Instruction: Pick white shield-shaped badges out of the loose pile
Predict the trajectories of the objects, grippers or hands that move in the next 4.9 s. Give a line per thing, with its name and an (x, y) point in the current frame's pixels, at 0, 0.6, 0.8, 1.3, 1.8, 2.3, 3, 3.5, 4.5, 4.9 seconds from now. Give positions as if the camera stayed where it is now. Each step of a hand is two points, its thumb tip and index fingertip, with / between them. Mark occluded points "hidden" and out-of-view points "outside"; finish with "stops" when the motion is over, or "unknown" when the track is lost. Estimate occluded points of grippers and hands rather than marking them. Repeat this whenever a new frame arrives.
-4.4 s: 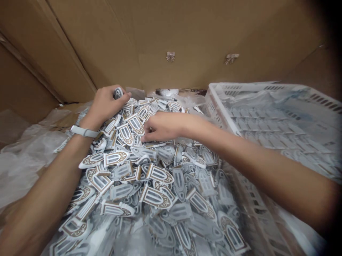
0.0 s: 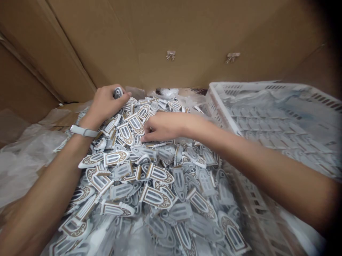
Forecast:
right hand: (143, 141)/(153, 140) (143, 141)/(152, 139) (143, 141)/(152, 139) (143, 141)/(152, 140) (143, 141)/(152, 139) (144, 143)/(152, 140) (147, 144)/(150, 140) (149, 143)/(148, 142) (143, 141)/(150, 141) (144, 138)/(151, 139)

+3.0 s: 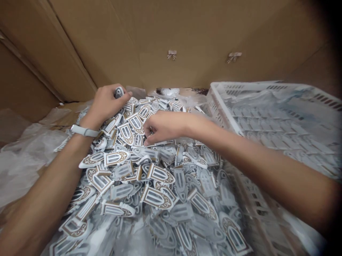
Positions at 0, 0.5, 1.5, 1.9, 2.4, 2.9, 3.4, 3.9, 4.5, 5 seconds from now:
right hand: (148, 145)/(151, 140) (150, 143)/(148, 142) (144, 141)/(151, 141) (145, 138)/(152, 139) (154, 137)/(152, 140) (156, 137)/(146, 141) (151, 135)/(155, 141) stops

